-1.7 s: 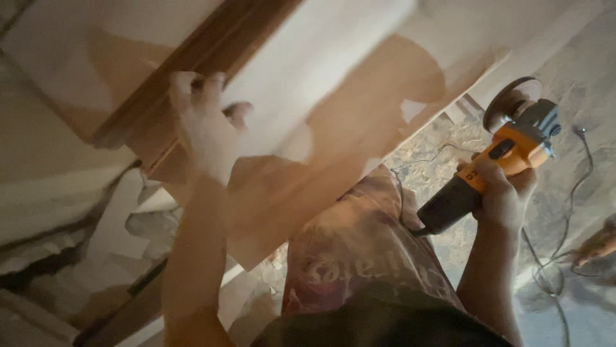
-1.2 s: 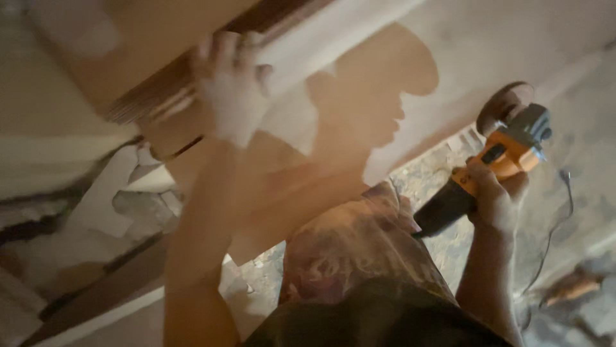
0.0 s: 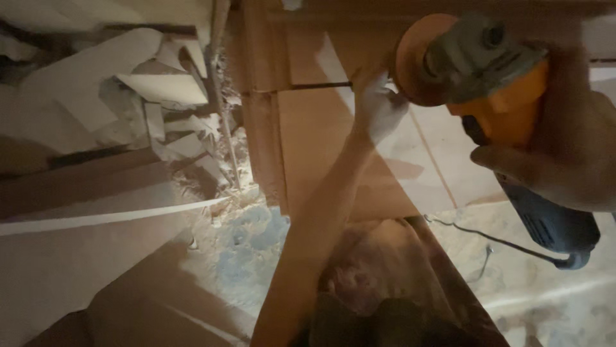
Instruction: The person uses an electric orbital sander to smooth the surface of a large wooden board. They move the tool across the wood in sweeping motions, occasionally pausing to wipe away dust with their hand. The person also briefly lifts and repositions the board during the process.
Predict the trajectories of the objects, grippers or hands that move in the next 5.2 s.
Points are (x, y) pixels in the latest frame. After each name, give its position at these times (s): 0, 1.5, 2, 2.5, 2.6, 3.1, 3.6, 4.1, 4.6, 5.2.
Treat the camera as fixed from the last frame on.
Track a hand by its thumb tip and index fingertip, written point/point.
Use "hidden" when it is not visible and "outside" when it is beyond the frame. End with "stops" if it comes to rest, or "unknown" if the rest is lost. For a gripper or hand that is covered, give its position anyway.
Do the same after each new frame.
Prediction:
orange and black electric sander: (501, 120) outside outside outside outside outside outside outside outside outside
rectangular wooden board: (501, 75) (479, 86) (516, 100) (506, 160) (509, 158) (493, 160) (516, 175) (524, 168) (534, 110) (613, 115)
left hand: (426, 82)/(419, 48) (362, 112)/(341, 90) (376, 134)/(360, 106) (409, 271)/(428, 252) (415, 276)/(425, 252) (488, 202)/(513, 143) (462, 166)/(518, 122) (430, 205)/(410, 172) (449, 136)/(474, 97) (468, 113)/(455, 86)
right hand: (479, 154)/(520, 29) outside outside outside outside outside outside outside outside outside

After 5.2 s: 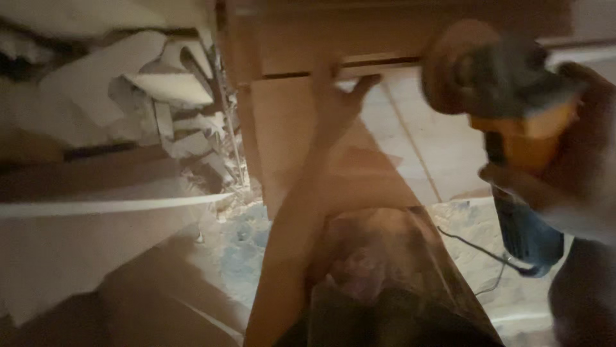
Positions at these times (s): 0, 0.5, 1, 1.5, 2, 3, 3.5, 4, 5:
orange and black electric sander: (515, 140) (478, 89) (474, 85) (506, 99) (522, 106) outside outside (570, 181) (551, 165)
rectangular wooden board: (486, 60) (471, 34) (482, 30) (512, 33) (436, 55) (425, 85) (568, 22) (479, 55) (445, 65)
left hand: (378, 69)/(363, 45) (381, 58)/(373, 44) (382, 59)/(371, 40) (394, 58)/(375, 38) (322, 92)/(296, 85) (248, 117)/(236, 117) (420, 31)/(374, 6) (383, 39)/(351, 47) (440, 127)/(431, 49)
right hand: (485, 171)/(545, 87) (449, 128)/(492, 7) (447, 125)/(489, 4) (480, 134)/(540, 14) (497, 139)/(548, 56) outside outside (562, 174)/(593, 160) (543, 162)/(574, 141)

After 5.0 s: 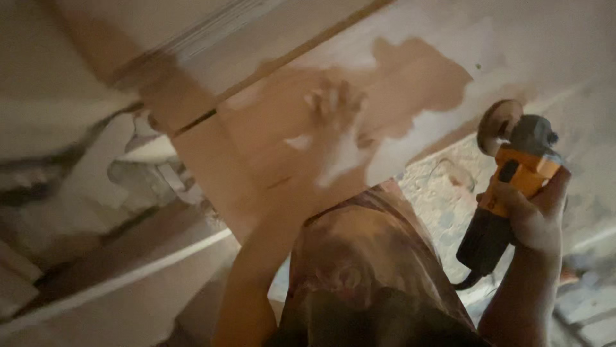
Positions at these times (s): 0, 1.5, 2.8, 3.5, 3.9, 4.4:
orange and black electric sander: (510, 185) (442, 165) (555, 137) (410, 168) (397, 174) (500, 156)
rectangular wooden board: (351, 111) (423, 152) stops
left hand: (388, 153)/(359, 84) (462, 215)/(460, 188) (567, 201)/(533, 151) (440, 224)/(423, 188) (444, 234)/(427, 209) (519, 217)/(488, 170)
right hand: (499, 183)/(536, 157) (434, 172)/(437, 164) (541, 140)/(547, 136) (399, 175)/(406, 157) (392, 189)/(410, 167) (504, 157)/(495, 146)

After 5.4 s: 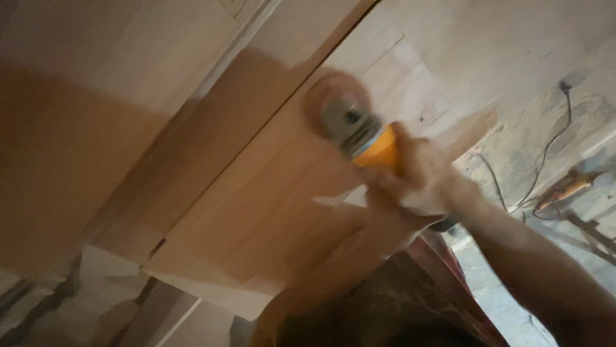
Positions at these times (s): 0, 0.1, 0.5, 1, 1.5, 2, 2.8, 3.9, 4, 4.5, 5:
orange and black electric sander: (377, 149) (400, 128) (438, 87) (451, 77) (379, 126) (401, 117) (251, 202) (453, 131) (454, 128) (388, 154) (278, 186)
left hand: (438, 202)/(396, 152) (441, 188)/(401, 140) (470, 150)/(438, 103) (505, 157)/(451, 81) (465, 177)/(411, 113) (446, 185)/(393, 119) (327, 255)/(279, 202) (483, 215)/(429, 145) (486, 214)/(434, 141) (427, 219)/(385, 159) (333, 225)/(303, 189)
right hand: (373, 169)/(387, 141) (386, 145)/(399, 119) (431, 91)/(420, 79) (442, 84)/(431, 67) (371, 142)/(379, 129) (395, 124)/(394, 113) (229, 232)/(239, 203) (446, 137)/(436, 124) (453, 133)/(442, 120) (372, 163)/(368, 136) (256, 209)/(267, 186)

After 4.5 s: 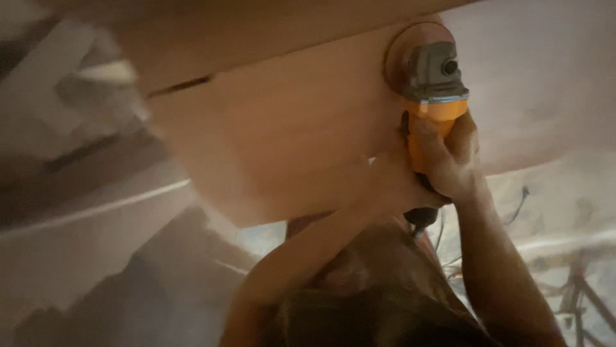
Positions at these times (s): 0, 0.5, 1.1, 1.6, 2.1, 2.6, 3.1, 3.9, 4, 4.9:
orange and black electric sander: (433, 120) (318, 126) (383, 131) (426, 104) (396, 129) (254, 156) (256, 153) (426, 109) (428, 111) (231, 168)
left hand: (447, 191)/(420, 129) (358, 180)/(338, 138) (410, 201)/(382, 151) (441, 177)/(407, 121) (401, 210)/(378, 134) (293, 210)/(269, 159) (293, 199)/(263, 156) (438, 188)/(410, 130) (436, 187)/(409, 127) (274, 222)/(245, 167)
right hand: (424, 122)/(424, 96) (297, 139)/(307, 122) (373, 135)/(379, 113) (424, 108)/(421, 105) (398, 132)/(395, 121) (230, 168)/(243, 145) (232, 166)/(253, 144) (421, 111)/(413, 99) (428, 106)/(419, 94) (212, 179)/(233, 157)

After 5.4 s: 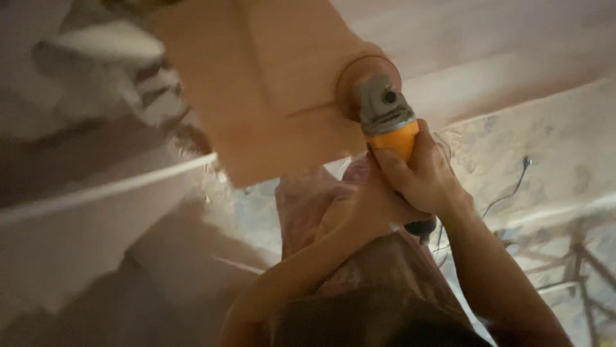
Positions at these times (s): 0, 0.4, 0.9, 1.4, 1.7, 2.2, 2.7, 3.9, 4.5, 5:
orange and black electric sander: (393, 140) (494, 109) (527, 98) (379, 128) (314, 136) (415, 132) (506, 89) (325, 151) (337, 134) (482, 114)
left hand: (434, 198)/(407, 151) (509, 181)/(470, 114) (522, 175)/(491, 109) (409, 199)/(375, 127) (363, 181)/(343, 152) (443, 197)/(411, 145) (516, 162)/(478, 104) (366, 205)/(343, 165) (421, 191)/(396, 143) (511, 185)/(482, 120)
right hand: (384, 150)/(398, 127) (494, 111)/(489, 91) (529, 93)/(516, 88) (367, 140)/(381, 115) (301, 153)/(326, 113) (412, 135)/(419, 116) (507, 90)/(499, 82) (319, 168)/(342, 140) (339, 152)/(355, 119) (482, 123)/(477, 109)

